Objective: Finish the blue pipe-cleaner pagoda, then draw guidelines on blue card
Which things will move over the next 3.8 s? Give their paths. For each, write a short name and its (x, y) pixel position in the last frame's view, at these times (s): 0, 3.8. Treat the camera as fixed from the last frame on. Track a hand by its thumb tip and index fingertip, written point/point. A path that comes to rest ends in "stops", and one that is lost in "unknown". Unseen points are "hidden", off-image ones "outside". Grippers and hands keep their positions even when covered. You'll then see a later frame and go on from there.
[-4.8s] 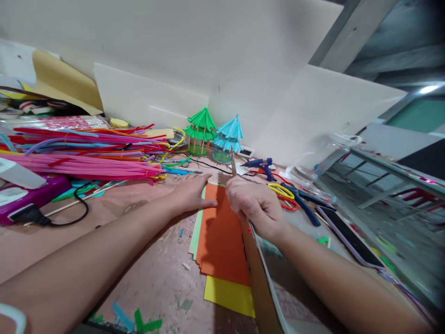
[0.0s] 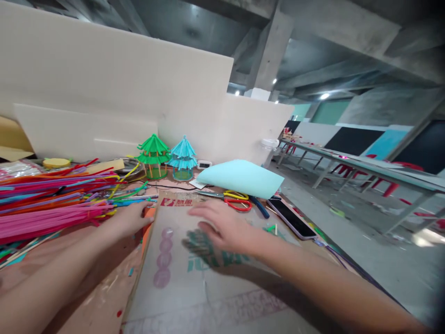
brown printed cardboard sheet: (212, 264) (226, 263)
translucent plastic mat: (212, 274) (224, 283)
stack of colored paper: (147, 232) (149, 279)
left hand: (156, 216)/(156, 209) (105, 329)/(142, 268)
right hand: (200, 222)/(189, 216) (144, 256)/(169, 261)

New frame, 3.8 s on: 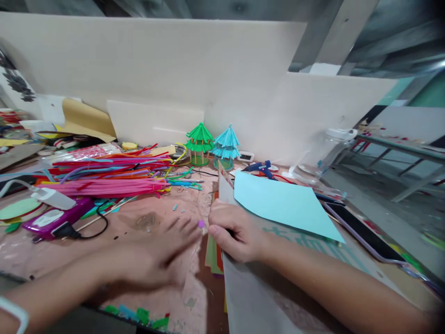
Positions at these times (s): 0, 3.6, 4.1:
brown printed cardboard sheet: (285, 260) (272, 263) (272, 263)
light blue card sheet: (285, 204) (277, 200) (256, 209)
left hand: (175, 276)/(196, 239) (246, 194)/(244, 186) (229, 187)/(227, 180)
right hand: (210, 230)/(229, 241) (267, 219)/(266, 195) (253, 236)/(246, 211)

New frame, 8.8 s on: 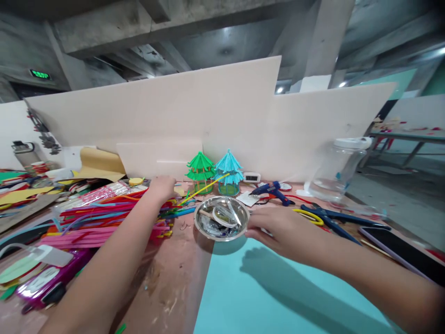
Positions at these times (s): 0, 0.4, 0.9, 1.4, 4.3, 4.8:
round metal bowl: (221, 219) (214, 221) (214, 221) (214, 221) (219, 225) (210, 216)
brown paper packet: hidden hidden (180, 191) (186, 162) (220, 211) (208, 204)
left hand: (179, 190)/(177, 184) (176, 195)/(173, 190) (180, 192)/(177, 185) (184, 169)/(185, 161) (216, 198)/(209, 197) unknown
right hand: (246, 232)/(250, 238) (186, 208)/(185, 201) (180, 214)/(179, 209) (206, 198)/(206, 197) (289, 241)/(280, 237) (288, 243)/(273, 234)

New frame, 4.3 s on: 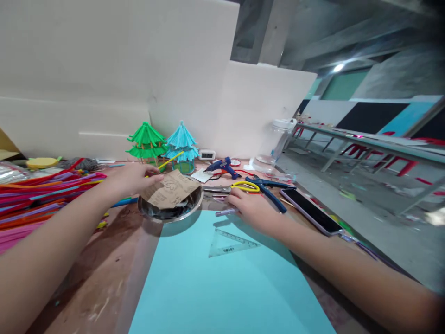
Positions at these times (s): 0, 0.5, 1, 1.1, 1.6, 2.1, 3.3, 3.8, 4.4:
light blue card sheet: (226, 278) (226, 278) (226, 278) (226, 278) (245, 271) (243, 295) (240, 289) (233, 267) (233, 267)
round metal bowl: (171, 204) (158, 195) (146, 187) stops
brown paper packet: (170, 189) (156, 183) (142, 177) stops
clear triangular ruler: (228, 244) (228, 244) (228, 244) (228, 244) (228, 244) (228, 244) (249, 269) (232, 257) (211, 231)
lavender pen: (227, 212) (229, 211) (264, 199) (279, 199) (278, 240) (261, 238) (239, 217) (248, 220) (250, 225)
right hand: (235, 208)/(228, 206) (234, 210)/(223, 204) (249, 194)/(239, 197) (260, 192)/(244, 196) (258, 234)/(255, 225) (251, 245)/(250, 230) (224, 215)/(220, 206) (227, 213)/(222, 208) (226, 215)/(223, 211)

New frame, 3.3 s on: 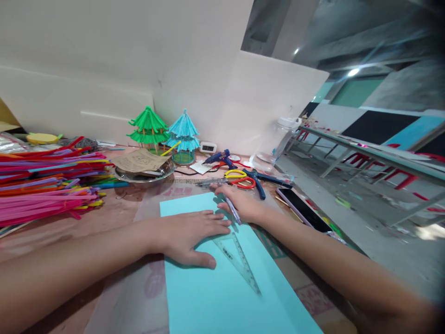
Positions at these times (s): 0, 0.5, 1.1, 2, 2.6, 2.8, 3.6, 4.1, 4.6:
light blue card sheet: (226, 274) (222, 254) stops
clear triangular ruler: (236, 257) (222, 245) (204, 219) (211, 230) (207, 233) (206, 234) (204, 220) (205, 225) (206, 220)
lavender pen: (232, 209) (240, 212) (242, 217) (249, 222) (234, 215) (234, 215) (229, 236) (266, 187) (269, 190)
left hand: (218, 273)/(232, 233) (228, 290)/(222, 246) (224, 253)/(216, 228) (217, 262)/(227, 246) unknown
right hand: (218, 205)/(215, 197) (222, 204)/(217, 199) (220, 205)/(218, 202) (224, 220)/(216, 219) (220, 209)/(219, 202) (220, 209)/(219, 202) (219, 233)/(217, 230) (248, 175)/(234, 183) (240, 178)/(229, 183)

